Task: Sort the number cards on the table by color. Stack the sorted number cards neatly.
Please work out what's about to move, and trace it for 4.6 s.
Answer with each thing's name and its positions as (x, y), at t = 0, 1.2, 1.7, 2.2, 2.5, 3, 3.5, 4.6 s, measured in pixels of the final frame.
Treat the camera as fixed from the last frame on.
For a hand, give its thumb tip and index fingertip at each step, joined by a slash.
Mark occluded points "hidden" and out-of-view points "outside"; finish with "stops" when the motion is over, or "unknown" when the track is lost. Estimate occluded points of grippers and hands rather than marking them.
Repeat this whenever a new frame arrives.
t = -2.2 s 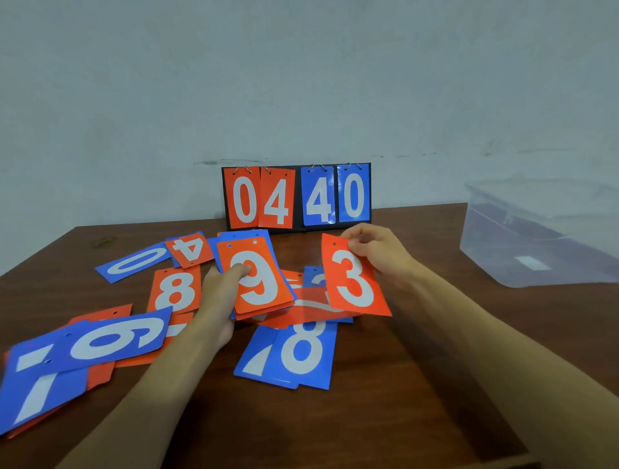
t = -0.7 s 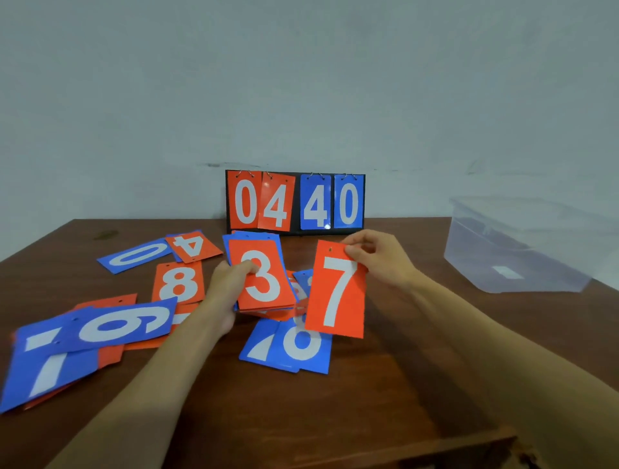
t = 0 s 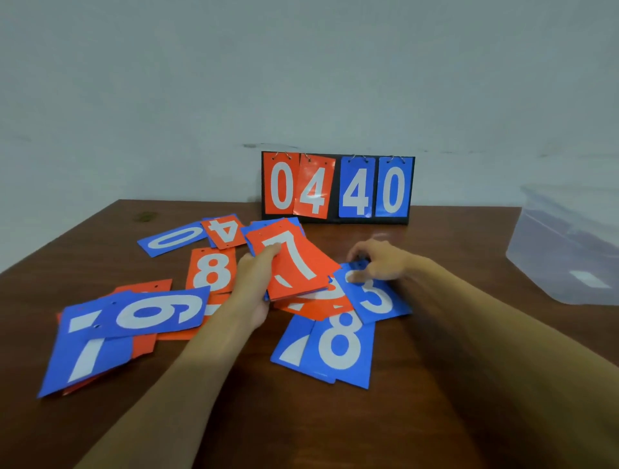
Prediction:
stack of red and blue number cards: (286, 259) (353, 246) (433, 261) (411, 255) (413, 262) (410, 269) (404, 272) (406, 276)
blue number 3 card: (370, 291) (367, 256) (449, 269) (420, 260) (419, 266) (416, 273) hidden hidden
red number 9 card: (319, 300) (319, 300) (319, 300) (319, 300) (326, 291) (344, 253) (408, 269) hidden
red number 7 card: hidden hidden (306, 304) (306, 304) (306, 304) (306, 304) (315, 293) (404, 274)
left hand: (281, 242)/(275, 245) (357, 241)/(342, 215) (427, 283)/(412, 238) (345, 271)/(348, 254) (333, 291)/(328, 267) (331, 235)/(328, 229) (339, 257)/(318, 253) (371, 248)/(367, 245)
right hand: (345, 276)/(348, 259) (375, 228)/(364, 228) (446, 253)/(442, 240) (415, 245)/(416, 239) (413, 250)/(415, 246) (410, 256)/(416, 251) (407, 255)/(413, 251) (412, 254)/(419, 251)

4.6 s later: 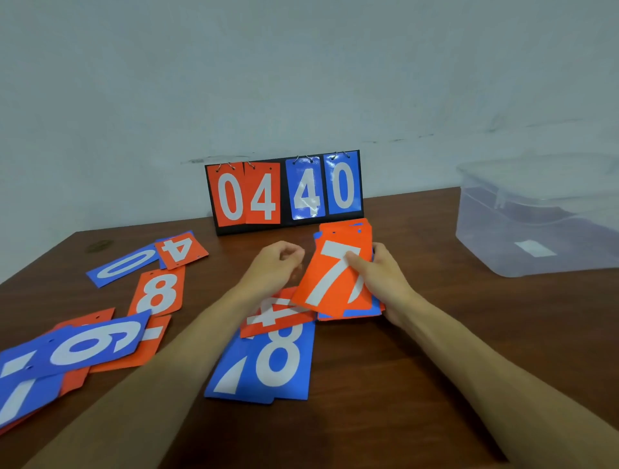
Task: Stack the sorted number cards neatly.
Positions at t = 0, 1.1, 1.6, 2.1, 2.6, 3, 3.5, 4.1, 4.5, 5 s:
stack of red and blue number cards: (345, 272) (346, 271) (338, 263) (353, 268) (309, 277) (319, 271) (337, 267) (337, 269) (328, 278) (266, 254)
red number 4 card: (276, 313) (329, 273) (327, 260) (342, 265) hidden hidden hidden hidden hidden hidden
blue number 8 card: (280, 357) (280, 357) (291, 335) (272, 306) (293, 275) (308, 268) (331, 263) (332, 264) (322, 272) hidden
blue number 2 card: (230, 374) (230, 374) (230, 374) (230, 374) (230, 374) (255, 352) (240, 350) (240, 346) (239, 274) (230, 258)
left hand: (307, 249)/(306, 246) (324, 252)/(310, 250) (288, 321)/(240, 311) (267, 297)/(255, 278) (284, 259)/(267, 253) (269, 319)/(233, 300) (256, 330)/(234, 299) (255, 336)/(235, 308) (241, 259)/(237, 248) (246, 238)/(237, 224)
right hand: (347, 250)/(357, 245) (339, 249)/(351, 239) (338, 243)/(341, 232) (354, 246)/(358, 237) (303, 257)/(311, 244) (316, 252)/(324, 241) (340, 244)/(342, 232) (339, 244)/(342, 235) (329, 255)/(329, 247) (267, 244)/(270, 217)

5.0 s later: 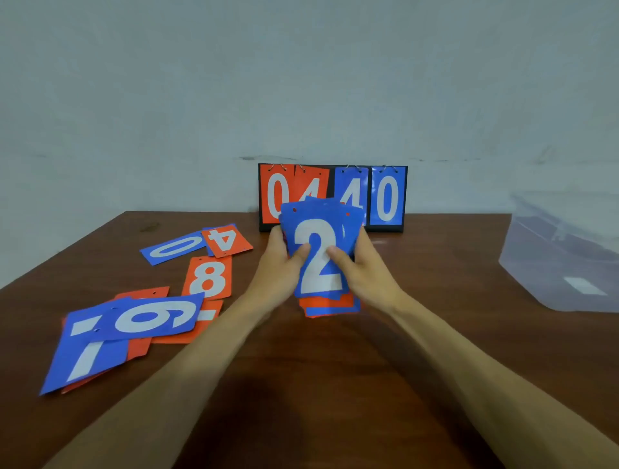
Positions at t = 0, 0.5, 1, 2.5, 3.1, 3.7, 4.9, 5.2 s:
stack of red and blue number cards: (323, 254) (309, 261) (287, 269) (244, 294) (224, 293) (236, 294) (241, 301) (239, 300)
blue number 2 card: (318, 253) (299, 271) (266, 279) (201, 291) hidden hidden hidden hidden
blue number 9 card: (153, 317) (153, 317) (153, 317) (204, 298) (224, 285) (237, 287) hidden hidden
blue number 7 card: (86, 354) (86, 354) (86, 354) (86, 354) (85, 333) (109, 280) (206, 300) hidden
red number 0 card: hidden hidden hidden (44, 363) (44, 363) (44, 363) (105, 280) (175, 295)
left hand: (308, 237)/(299, 223) (300, 264)/(291, 234) (241, 272)/(256, 259) (181, 256)/(177, 234) (132, 303)/(87, 319) (127, 276)/(127, 271) (147, 269)/(146, 261) (213, 273)/(198, 268)
right hand: (328, 245)/(331, 220) (314, 249)/(321, 231) (289, 256)/(288, 249) (242, 267)/(234, 277) (212, 267)/(223, 268) (228, 270)/(231, 274) (237, 279)/(245, 275) (227, 275)/(240, 268)

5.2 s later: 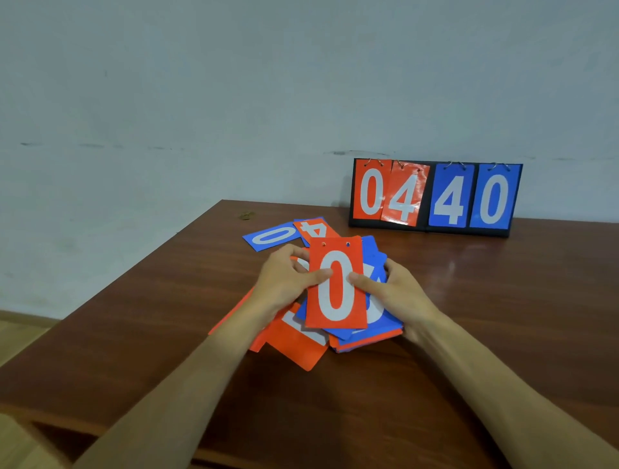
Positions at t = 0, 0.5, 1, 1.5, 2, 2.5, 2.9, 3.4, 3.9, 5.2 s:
stack of red and blue number cards: (356, 293) (359, 286) (359, 292) (367, 283) (369, 281) (375, 292) (385, 278) (406, 276) (397, 280) (382, 259)
red number 0 card: (337, 283) (347, 280) (355, 281) hidden hidden hidden hidden hidden hidden hidden
red number 9 card: (242, 321) (258, 311) (313, 270) (362, 274) (366, 272) (371, 274) hidden hidden hidden hidden
red number 1 card: (298, 337) (298, 337) (298, 337) (293, 331) (288, 331) (346, 294) (393, 264) (419, 266) (413, 268) hidden
red number 8 card: (307, 268) (307, 268) (307, 268) (307, 268) (307, 268) (315, 269) (320, 270) (302, 290) (305, 261) (376, 245)
left hand: (330, 264)/(313, 258) (274, 317)/(249, 282) (300, 260)/(290, 254) (277, 315)/(248, 293) (260, 311)/(259, 296) (318, 280)/(322, 242) (313, 249)/(289, 244) (305, 297)/(294, 265) (306, 265)/(302, 257) (281, 182)/(289, 191)
right hand: (348, 268)/(355, 262) (360, 263)/(370, 257) (356, 266)/(361, 263) (365, 264)/(375, 254) (369, 262)/(378, 253) (364, 267)/(366, 263) (381, 261)/(391, 248) (404, 261)/(415, 251) (395, 264)/(402, 254) (383, 242)/(393, 236)

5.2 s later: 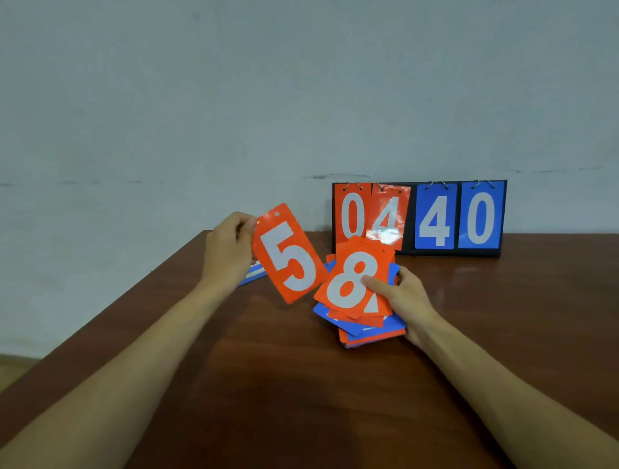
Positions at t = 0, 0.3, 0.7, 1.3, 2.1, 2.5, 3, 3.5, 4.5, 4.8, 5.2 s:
stack of red and blue number cards: (363, 293) (346, 310) (366, 296) (374, 296) (327, 315) (335, 296) (346, 299) (401, 296) (450, 295) (457, 299) (458, 296)
red number 4/5 card: (287, 253) (328, 307) (365, 293) (375, 292) (341, 312) (353, 296) (366, 298) (434, 297) hidden hidden hidden
blue number 0/1 card: hidden (298, 256) (296, 265) (293, 260) (307, 310) (323, 288) (333, 289) hidden hidden hidden hidden
blue number 0/1 card: (252, 273) (252, 273) (252, 273) (252, 273) (252, 273) (258, 266) (259, 250) (394, 283) hidden hidden hidden
left hand: (247, 218)/(256, 226) (300, 261)/(303, 269) (296, 283)/(295, 272) (282, 251)/(287, 256) (293, 255)/(281, 256) (256, 278)/(241, 257) (241, 252)/(248, 256) (377, 287)/(359, 294) (448, 302)/(440, 265) (463, 306)/(428, 252) (451, 221)/(446, 231)
right hand: (362, 275)/(374, 266) (346, 286)/(351, 279) (360, 282)/(374, 268) (372, 281)/(385, 267) (318, 294)/(326, 274) (335, 280)/(345, 266) (346, 282)/(358, 268) (410, 277)/(422, 254) (452, 271)/(464, 247) (486, 254)/(458, 250) (472, 234)/(464, 243)

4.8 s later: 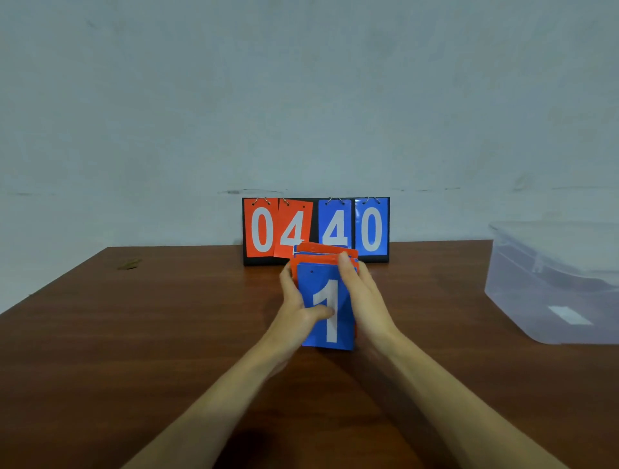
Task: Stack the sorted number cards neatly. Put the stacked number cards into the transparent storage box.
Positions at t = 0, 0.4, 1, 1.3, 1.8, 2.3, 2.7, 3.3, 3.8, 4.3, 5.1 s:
stack of red and blue number cards: (327, 299) (328, 296) (327, 303) (325, 308) (324, 303) (316, 296) (316, 308) (326, 317) (327, 321) (330, 322) (333, 305)
left hand: (335, 305)/(309, 259) (317, 231)/(322, 240) (315, 245)/(327, 251) (334, 279)/(319, 257) (326, 279)/(309, 252) (296, 293)/(266, 273) (291, 270)/(282, 279) (292, 276)/(297, 278) (308, 309)/(292, 294) (315, 301)/(299, 299) (310, 307)/(301, 291)
right hand: (339, 258)/(328, 256) (337, 242)/(333, 250) (345, 245)/(338, 254) (342, 239)/(336, 262) (348, 241)/(329, 255) (338, 306)/(337, 281) (332, 307)/(338, 294) (355, 280)/(348, 284) (345, 293)/(349, 298) (364, 276)/(353, 290) (358, 313)/(359, 293)

